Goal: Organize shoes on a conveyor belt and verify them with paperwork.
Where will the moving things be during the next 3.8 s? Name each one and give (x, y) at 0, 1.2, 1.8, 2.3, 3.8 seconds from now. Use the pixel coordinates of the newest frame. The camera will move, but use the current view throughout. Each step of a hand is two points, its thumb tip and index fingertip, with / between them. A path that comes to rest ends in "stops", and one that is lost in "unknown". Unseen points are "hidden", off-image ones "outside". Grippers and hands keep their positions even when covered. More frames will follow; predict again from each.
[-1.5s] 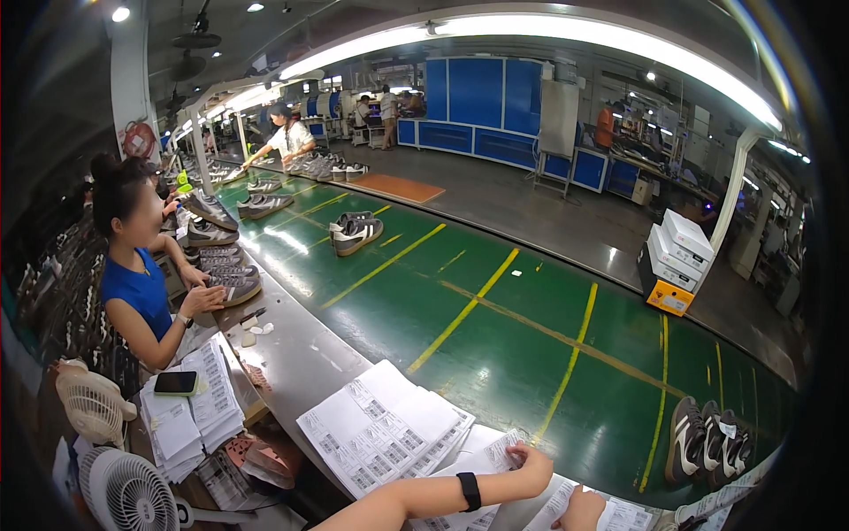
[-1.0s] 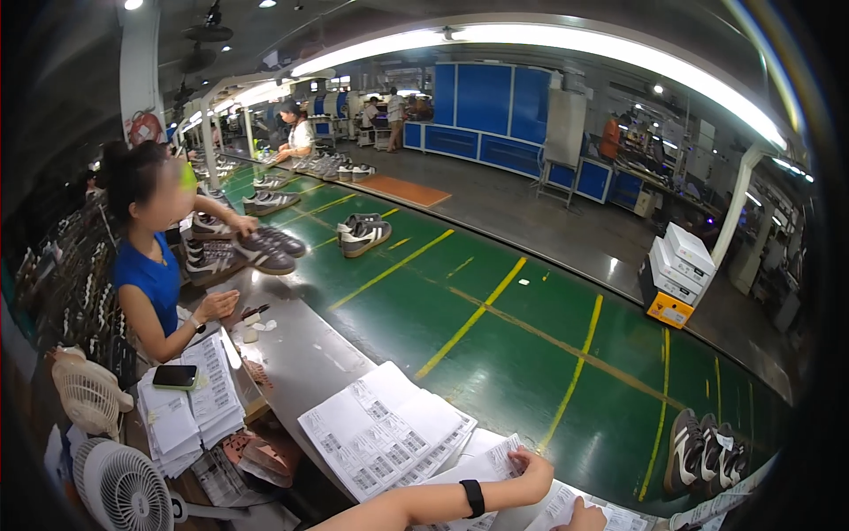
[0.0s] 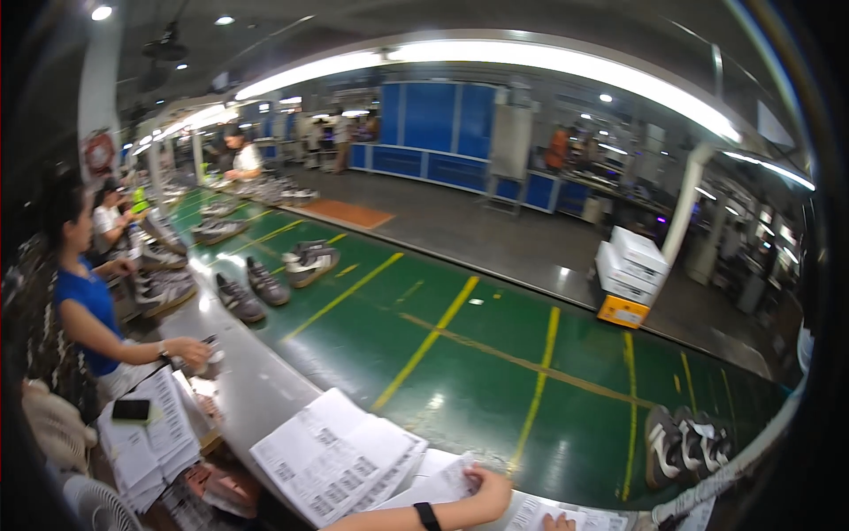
mostly empty barcode label sheet: (431, 489) (431, 486) (427, 471) (413, 453) (429, 465)
left hand: (480, 500)/(476, 489) (477, 502)/(477, 495) (462, 489)/(463, 486) (434, 484)/(438, 478) (440, 491)/(445, 483)

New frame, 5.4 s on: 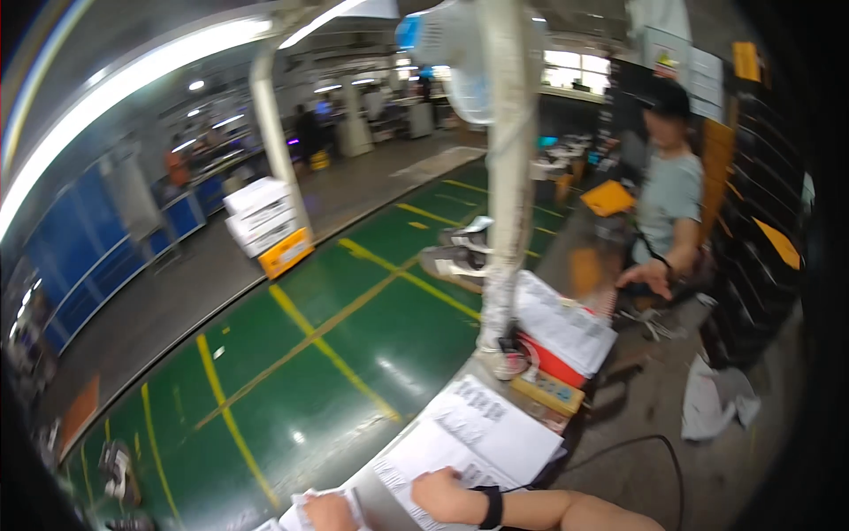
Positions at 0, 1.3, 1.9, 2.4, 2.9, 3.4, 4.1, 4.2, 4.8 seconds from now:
gray sneaker with white stripes: (122, 473) (122, 473) (122, 473) (180, 453) (246, 425) (311, 393) (329, 396) (329, 396) (332, 385)
gray sneaker with white stripes: (104, 471) (104, 471) (104, 471) (161, 460) (217, 443) (266, 425) (291, 418) (294, 412) (300, 399)
mostly empty barcode label sheet: (312, 514) (328, 503) (375, 518) (386, 473) (377, 474) (353, 484) (351, 479) (352, 490) (375, 516)
left hand: (347, 509)/(342, 505) (285, 495)/(281, 491) (197, 488)/(162, 468) unknown
right hand: (436, 499)/(434, 485) (387, 496)/(375, 476) (418, 474)/(410, 466) (419, 467)/(417, 459) (408, 466)/(407, 457) (395, 464)/(392, 452) (389, 470)/(386, 461) (397, 476)/(396, 466) (405, 316)/(411, 275)

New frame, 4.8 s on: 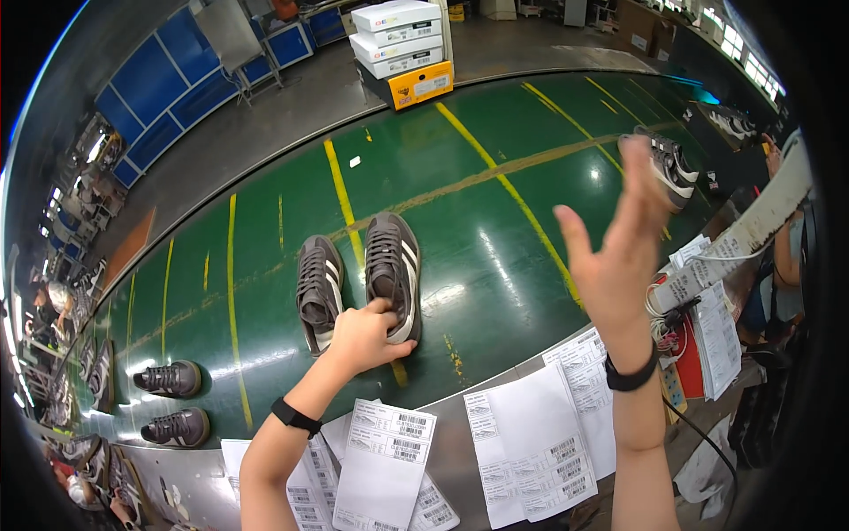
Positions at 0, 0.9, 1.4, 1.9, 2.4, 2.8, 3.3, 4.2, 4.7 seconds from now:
gray sneaker with white stripes: (393, 276) (421, 383) (436, 278) (453, 260) stops
gray sneaker with white stripes: (320, 292) (320, 292) (320, 292) (381, 404) (382, 408) (388, 352) (403, 275) stops
mostly empty barcode label sheet: (383, 467) (383, 467) (383, 467) (383, 467) (383, 467) (383, 467) (372, 478) (391, 503) (340, 488)
white barcode sticker: hidden hidden hidden hidden hidden hidden (365, 445) (357, 509) (476, 352)
left hand: (411, 346)/(393, 322) (453, 485)/(431, 453) (363, 361)/(338, 331) (413, 488)/(382, 461) (417, 495)/(378, 474) (389, 473)/(373, 434) (353, 503)/(336, 483) (383, 518)/(383, 496) (272, 469)/(260, 463)
right hand: (558, 223)/(605, 160) (420, 347)/(420, 350) (448, 259)/(444, 246) (383, 396)/(379, 373) (393, 356)/(388, 359) (378, 321)/(359, 317) (397, 452)/(404, 445) (420, 521)/(403, 520) (510, 390)/(519, 348)

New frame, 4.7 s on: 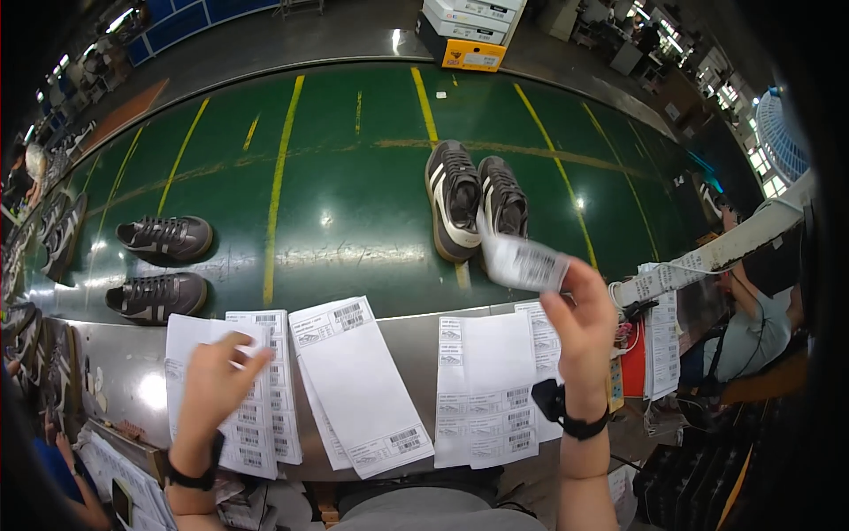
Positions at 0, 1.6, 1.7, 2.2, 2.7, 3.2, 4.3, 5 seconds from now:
gray sneaker with white stripes: (157, 296) (157, 296) (332, 227) (334, 230) (346, 228) (346, 254) (386, 333) (405, 235)
gray sneaker with white stripes: (165, 238) (165, 238) (165, 238) (165, 238) (165, 238) (165, 238) (165, 238) (341, 176)
white barcode sticker: (524, 262) (540, 190) stops
left hand: (265, 351)/(248, 345) (290, 198)/(287, 185) (306, 210)/(300, 183) (274, 248)/(280, 233) (298, 253)/(300, 241) (339, 290)/(331, 268) (383, 370)/(374, 363) (273, 195)/(278, 175)
right hand: (543, 297)/(554, 268) (438, 308)/(434, 261) (439, 314)/(434, 266) (422, 318)/(415, 281) (428, 328)/(418, 297) (439, 286)/(432, 271) (376, 261)/(382, 269) (402, 236)/(412, 214)

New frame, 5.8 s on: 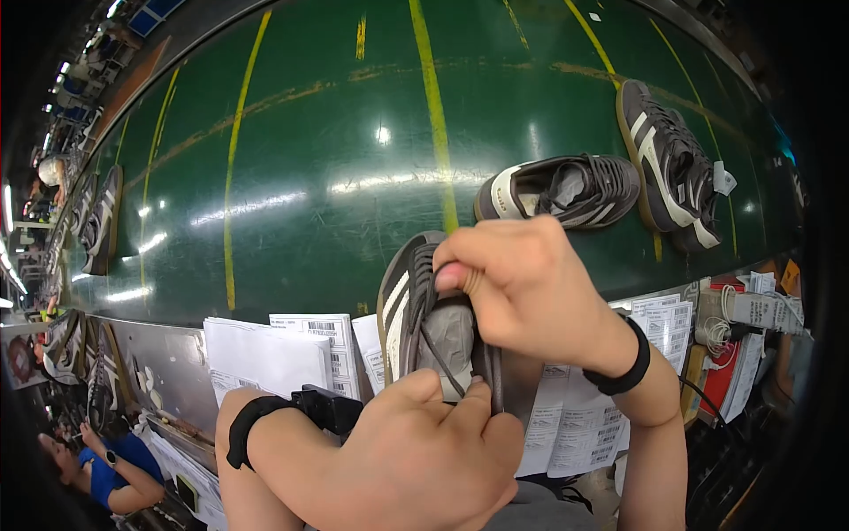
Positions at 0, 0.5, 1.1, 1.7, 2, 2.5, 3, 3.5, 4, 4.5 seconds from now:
gray sneaker with white stripes: (431, 332) (443, 333) (502, 134) (541, 145) stops
full barcode label sheet: (332, 348) (332, 348) (332, 348) (331, 390) (278, 331) (397, 501) (496, 512) (323, 430) (312, 420) (312, 420)
stack of barcode label sheets: (268, 365) (268, 365) (268, 365) (257, 408) (250, 415) (239, 459) stops
left hand: (490, 468)/(461, 461) (473, 457)/(466, 442) (420, 203)/(432, 174) (313, 430)/(262, 383) (305, 444)/(260, 400) (396, 523)/(392, 478) (461, 527)/(465, 513) (290, 458)/(290, 427) outside/(382, 463) outside/(392, 457)
right hand: (462, 270)/(450, 267) (456, 253)/(458, 259) (503, 353)/(509, 316) (340, 328)/(353, 300) (285, 236)/(303, 221) (485, 449)/(578, 349) outside (625, 485)/(593, 447) outside/(362, 503) (550, 427)/(565, 420)

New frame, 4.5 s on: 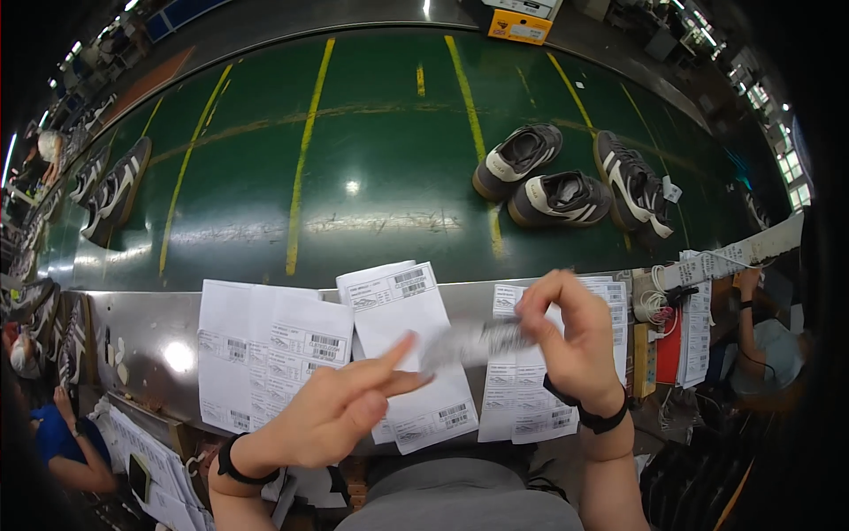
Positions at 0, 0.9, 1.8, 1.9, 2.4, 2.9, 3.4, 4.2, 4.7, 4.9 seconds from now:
stack of barcode label sheets: (245, 353) (237, 350) (227, 352) stops
white barcode sticker: (478, 342) (520, 223) stops
left hand: (379, 401)/(404, 356) (217, 343)/(212, 332) (215, 343)/(208, 336) (215, 344)/(208, 336) (214, 345)/(206, 332) (213, 345)/(205, 333) (212, 347)/(203, 333) (206, 346)/(197, 334) stops
right hand: (527, 307)/(537, 304) (432, 245)/(427, 227) (279, 334)/(262, 296) (279, 334)/(262, 296) (280, 333)/(264, 294) (280, 333)/(264, 294) (282, 337)/(268, 294) (280, 337)/(269, 295) (278, 334)/(267, 301) (280, 377)/(268, 364)

